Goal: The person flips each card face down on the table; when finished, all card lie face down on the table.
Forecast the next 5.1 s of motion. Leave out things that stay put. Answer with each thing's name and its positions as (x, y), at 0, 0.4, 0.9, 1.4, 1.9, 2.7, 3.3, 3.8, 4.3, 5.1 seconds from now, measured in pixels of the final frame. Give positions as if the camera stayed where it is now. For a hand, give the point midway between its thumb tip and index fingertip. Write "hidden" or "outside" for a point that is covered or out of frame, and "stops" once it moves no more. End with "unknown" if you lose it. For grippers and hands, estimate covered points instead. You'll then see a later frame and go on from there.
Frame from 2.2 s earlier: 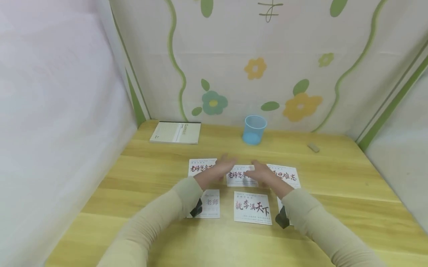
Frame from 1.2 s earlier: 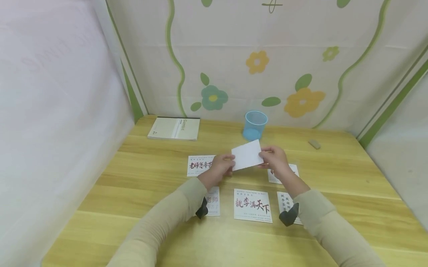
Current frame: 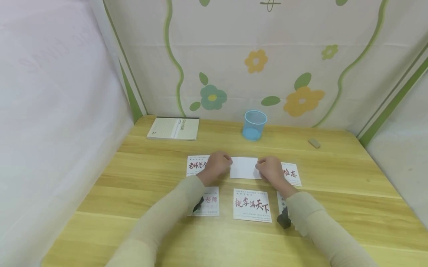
white card with red 老师您辛苦了 text: (201, 165) (201, 165) (201, 165) (203, 161) (209, 156) (213, 150) (206, 162) stops
pink carnation card: (203, 202) (203, 202) (203, 202) (203, 202) (203, 202) (203, 202) (203, 202) (203, 202) (203, 202) (207, 193)
left hand: (229, 162) (196, 151) (188, 152) (187, 147) (205, 149) (202, 154) (195, 162) (194, 162) (190, 172) (197, 179)
right hand: (257, 166) (228, 160) (213, 158) (212, 156) (211, 150) (224, 143) (217, 162) (216, 163) (217, 187) (212, 188)

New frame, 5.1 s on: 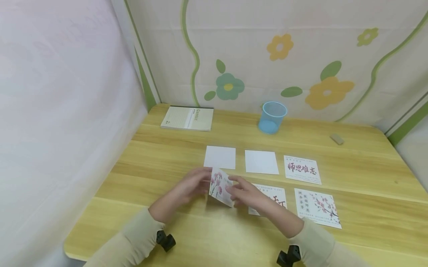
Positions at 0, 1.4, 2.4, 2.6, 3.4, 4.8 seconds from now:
left hand: (213, 173) (210, 188) (246, 184) (250, 182) (268, 192) (256, 195)
right hand: (228, 184) (234, 192) (285, 200) (283, 200) (277, 180) (282, 200)

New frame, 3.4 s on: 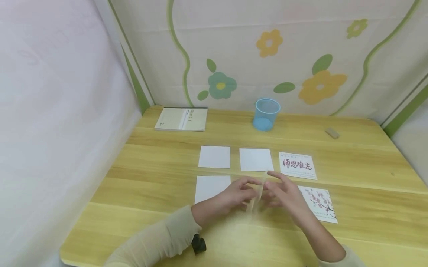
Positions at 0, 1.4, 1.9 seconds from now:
left hand: (261, 190) (250, 194) (270, 188)
right hand: (269, 178) (276, 197) (308, 187)

